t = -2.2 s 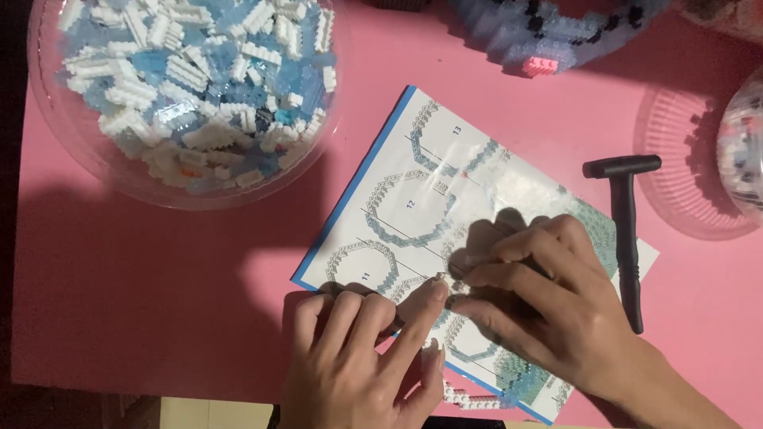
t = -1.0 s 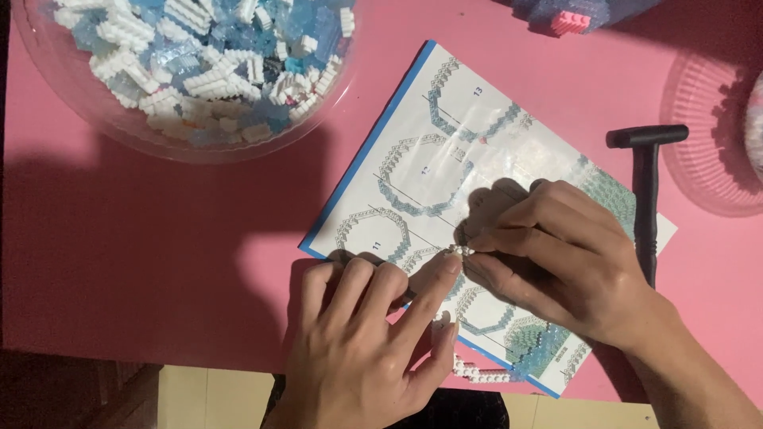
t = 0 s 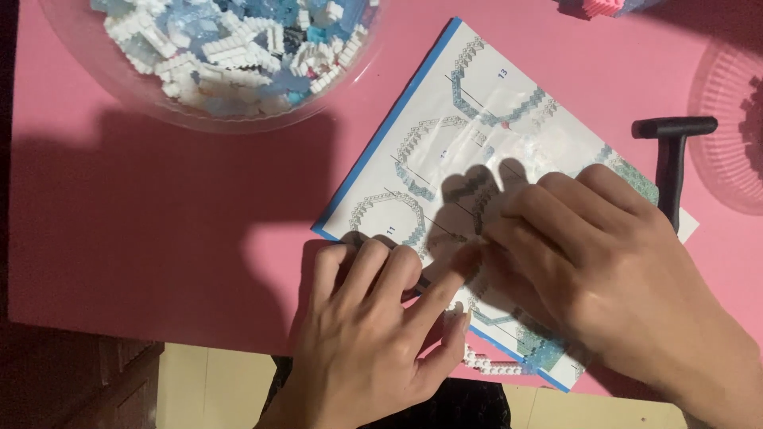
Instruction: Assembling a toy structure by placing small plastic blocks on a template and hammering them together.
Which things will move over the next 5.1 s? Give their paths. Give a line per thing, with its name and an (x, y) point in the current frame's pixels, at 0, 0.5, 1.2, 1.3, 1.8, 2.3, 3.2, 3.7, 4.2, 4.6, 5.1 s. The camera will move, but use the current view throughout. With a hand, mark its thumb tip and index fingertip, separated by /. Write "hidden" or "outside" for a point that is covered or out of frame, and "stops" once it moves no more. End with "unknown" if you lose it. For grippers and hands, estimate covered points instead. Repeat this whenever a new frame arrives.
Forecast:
small black hammer: (671, 167) (671, 167) (713, 242) (713, 254) (535, 298) (547, 303) (678, 215) (667, 197) (666, 194) (667, 195) (672, 198)
left hand: (459, 311)/(448, 273) (465, 315)/(463, 256) (457, 316)/(452, 262) (456, 314)/(449, 263) (458, 318)/(451, 268) (454, 319)/(448, 267) (441, 327)/(429, 322) (429, 326)/(416, 336) (413, 349)/(391, 365) (420, 325)/(390, 366) (430, 322)/(401, 348)
right hand: (498, 277)/(503, 233) (556, 276)/(579, 233) (717, 322)/(734, 333) (704, 351)/(698, 347) (570, 356)/(571, 357) (584, 364)/(581, 363) (709, 303)/(682, 307) (676, 277)/(687, 287) (670, 263)/(689, 273) (666, 262)/(688, 274) (669, 258)/(693, 272)

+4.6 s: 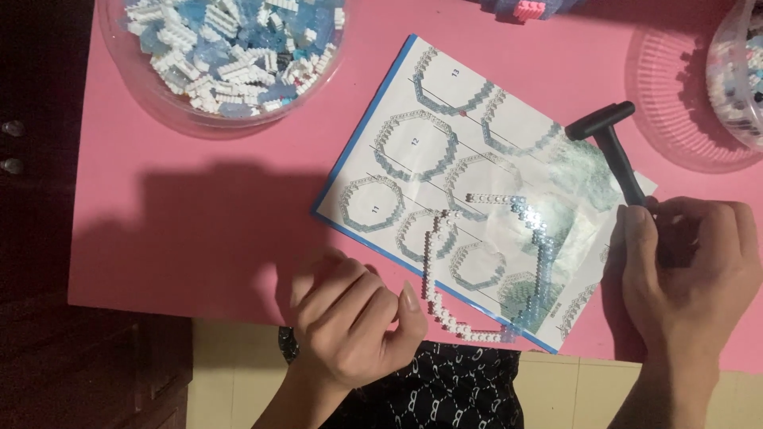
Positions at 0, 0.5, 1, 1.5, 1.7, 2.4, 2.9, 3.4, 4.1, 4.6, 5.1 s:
white and blue block ring: (486, 268) (486, 268) (486, 268) (489, 268) (472, 267) (468, 272) (471, 273) (470, 275) (473, 278) stops
left hand: (401, 281)/(379, 320) (409, 277)/(387, 303) (408, 275)/(386, 303) (494, 377)/(482, 287) (477, 356)/(470, 289) (481, 319)/(428, 226) (483, 305)/(431, 218) (480, 309)/(435, 217) (424, 301)/(380, 228) (387, 259)/(345, 190) (393, 263)/(367, 191)

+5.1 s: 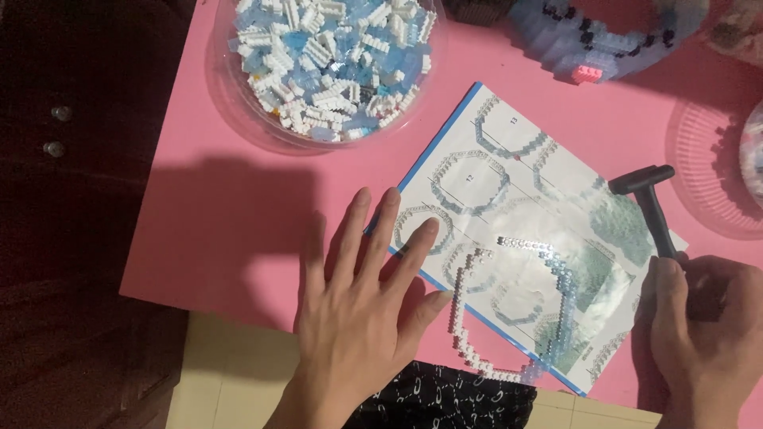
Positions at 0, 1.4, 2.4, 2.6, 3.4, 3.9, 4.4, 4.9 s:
long white block: hidden hidden (400, 83) (534, 179) (522, 294) (508, 279) stops
left hand: (447, 291)/(429, 221) (444, 298)/(426, 221) (440, 299)/(421, 219) (440, 295)/(422, 217) (447, 286)/(437, 211) (459, 296)/(431, 218) (479, 334)/(463, 260) (468, 328)/(469, 258)
right hand: (668, 283)/(686, 293) (550, 200)/(562, 172) (419, 101)/(416, 72) (550, 198)/(548, 172) (519, 313)/(531, 278) (508, 313)/(523, 258) (513, 307)/(509, 264) (512, 308)/(521, 257)

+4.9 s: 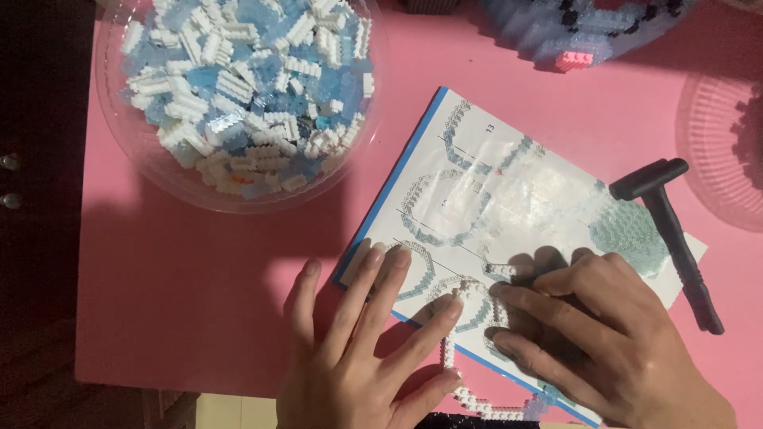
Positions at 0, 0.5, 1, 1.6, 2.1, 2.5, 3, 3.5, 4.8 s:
white and blue block ring: (513, 343) (516, 344) (502, 345) (475, 348) stops
long white block: (500, 312) (500, 311) (509, 303) (496, 382) (486, 358) (498, 356) (510, 366) stops
left hand: (458, 381)/(450, 304) (452, 368)/(410, 291) (453, 367)/(406, 273) (418, 329)/(397, 305) (418, 322)/(398, 302) (418, 323)/(399, 302) (415, 321)/(398, 302) (416, 321)/(400, 302) (411, 316)/(412, 251)
right hand: (505, 348)/(511, 290) (508, 341)/(508, 291) (507, 312)/(535, 288) (476, 387)/(507, 348) (464, 364)/(494, 341) (469, 352)/(506, 323) (481, 362)/(518, 328) (486, 359)/(526, 334) (484, 356)/(523, 334)

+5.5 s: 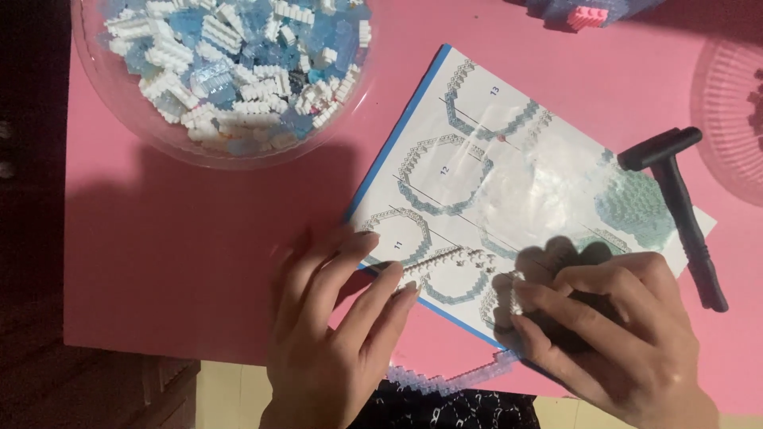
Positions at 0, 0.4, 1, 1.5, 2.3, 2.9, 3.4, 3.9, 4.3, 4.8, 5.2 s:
long white block: (517, 296) (507, 283) (502, 291) (504, 285) (502, 286) (506, 286) (506, 284) (505, 285) (501, 289) (511, 302) (520, 313)
left hand: (411, 290)/(395, 264) (410, 286)/(399, 263) (413, 286)/(397, 262) (408, 285)/(397, 262) (408, 289)/(400, 265) (412, 284)/(400, 262) (412, 291)/(401, 268) (409, 282)/(401, 263) (413, 284)/(402, 263) (407, 288)/(400, 265) (431, 309)/(407, 277)
right hand: (512, 324)/(530, 287) (510, 316)/(532, 282) (513, 326)/(525, 281) (509, 322)/(525, 280) (508, 321)/(512, 276) (512, 314)/(517, 276) (507, 311)/(517, 275) (507, 314)/(516, 274) (512, 312)/(522, 279) (520, 327)/(523, 283) (514, 337)/(545, 300)

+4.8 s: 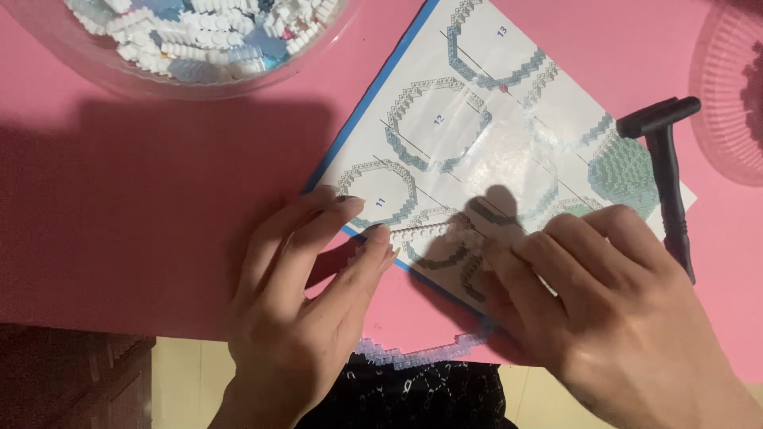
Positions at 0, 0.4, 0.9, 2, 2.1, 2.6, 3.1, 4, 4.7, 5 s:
small black hammer: (668, 175) (668, 175) (668, 175) (668, 175) (668, 175) (668, 175) (668, 175) (668, 175) (684, 252) (539, 265)
white and blue block ring: (429, 296) (430, 301) (444, 301) (449, 291) (447, 291) (447, 291) (450, 290) (449, 295) (435, 310) (436, 314)
left hand: (386, 257)/(381, 231) (413, 280)/(389, 244) (468, 266)/(495, 233) (475, 250)/(499, 220) (476, 248)/(497, 221) (477, 252)/(497, 221) (478, 248)/(494, 217) (464, 254)/(494, 220) (423, 351)/(393, 232) (438, 388)/(392, 238)
right hand: (499, 301)/(508, 256) (493, 310)/(528, 274) (497, 281)/(524, 267) (499, 276)/(521, 274) (499, 279)/(521, 275) (499, 278)/(518, 274) (501, 274)/(522, 273) (536, 297)/(565, 281) (677, 320)/(675, 315) (579, 328)/(588, 326)

